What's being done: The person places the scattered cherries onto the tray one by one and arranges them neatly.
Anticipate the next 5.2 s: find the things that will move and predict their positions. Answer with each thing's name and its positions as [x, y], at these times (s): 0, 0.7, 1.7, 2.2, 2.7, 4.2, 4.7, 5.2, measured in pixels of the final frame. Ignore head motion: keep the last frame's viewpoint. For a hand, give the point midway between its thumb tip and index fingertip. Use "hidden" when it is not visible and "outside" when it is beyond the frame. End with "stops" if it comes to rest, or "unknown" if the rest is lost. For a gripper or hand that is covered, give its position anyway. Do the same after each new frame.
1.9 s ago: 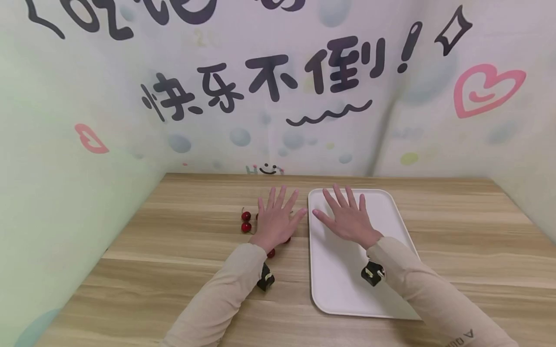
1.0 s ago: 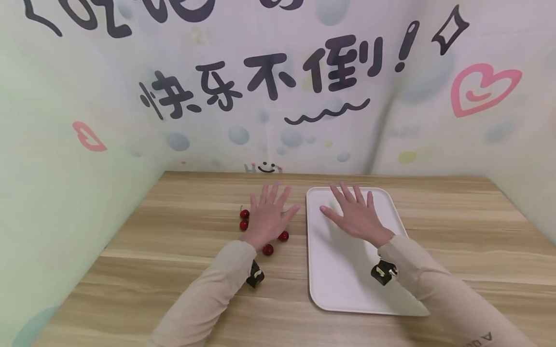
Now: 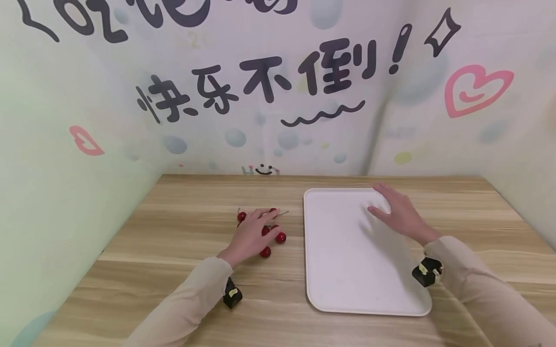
red cherry with stem: [281, 238] [281, 238] [281, 238] [281, 238] [281, 238] [283, 233] [285, 230] [302, 228]
left hand: [279, 219] [279, 230] [278, 235] [279, 236] [279, 236] [279, 228] [285, 223] [303, 218]
right hand: [370, 196] [386, 204] [387, 210] stops

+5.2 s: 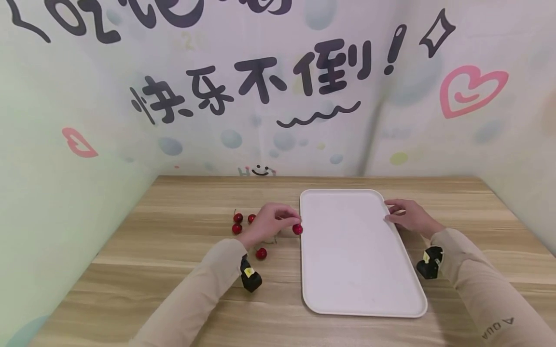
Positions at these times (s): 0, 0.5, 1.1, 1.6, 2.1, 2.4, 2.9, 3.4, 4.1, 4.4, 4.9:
red cherry with stem: [297, 229] [321, 223] [340, 213] [352, 217] [362, 222] [365, 226] [367, 224] stops
left hand: [299, 220] [326, 211] [347, 202] [358, 204] [364, 209] [365, 213] [366, 213] [367, 214] [366, 212] [356, 205] [328, 199]

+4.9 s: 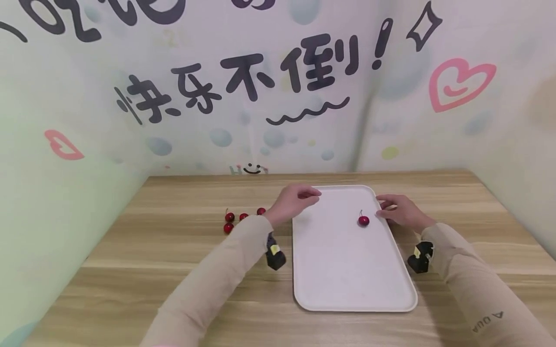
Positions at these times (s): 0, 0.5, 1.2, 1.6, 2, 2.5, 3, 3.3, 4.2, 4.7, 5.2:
red cherry with stem: [268, 225] [268, 225] [268, 225] [268, 225] [269, 223] [271, 224] [271, 226] [270, 231] [272, 233] [279, 233] [298, 235]
left hand: [318, 197] [278, 212] [269, 228] [271, 227] [273, 227] [274, 223] [273, 220] [273, 221] [275, 220] [284, 220] [300, 221]

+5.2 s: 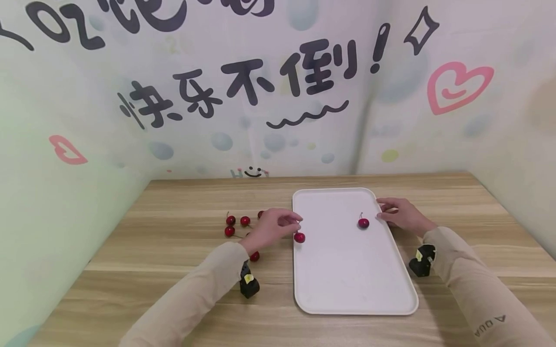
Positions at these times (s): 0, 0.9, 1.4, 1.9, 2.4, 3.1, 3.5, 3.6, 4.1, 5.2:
red cherry with stem: [299, 237] [336, 225] [342, 222] [346, 224] stops
left hand: [300, 224] [336, 210] [342, 210] [346, 211] [346, 212] [346, 211] [345, 211] [346, 211] [341, 208] [289, 219]

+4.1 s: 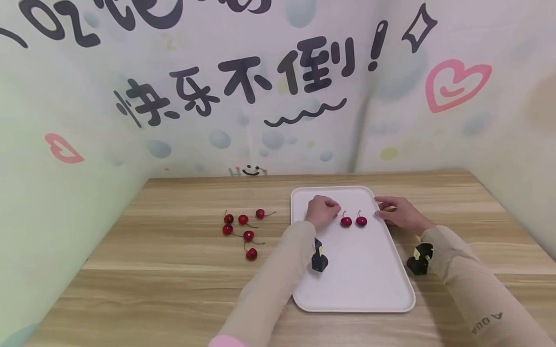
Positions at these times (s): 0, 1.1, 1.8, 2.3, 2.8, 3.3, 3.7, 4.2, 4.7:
left hand: [339, 207] [287, 218] [260, 231] [261, 239] [262, 239] [263, 240] stops

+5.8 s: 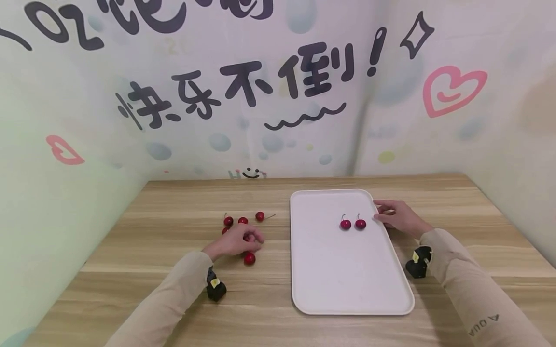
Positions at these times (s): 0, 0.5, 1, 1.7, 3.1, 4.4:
red cherry with stem: [246, 238] [246, 242] [246, 246] [268, 244] [324, 234] [330, 226]
left hand: [261, 245] [261, 241] [261, 236] [270, 229] [328, 219] [331, 213]

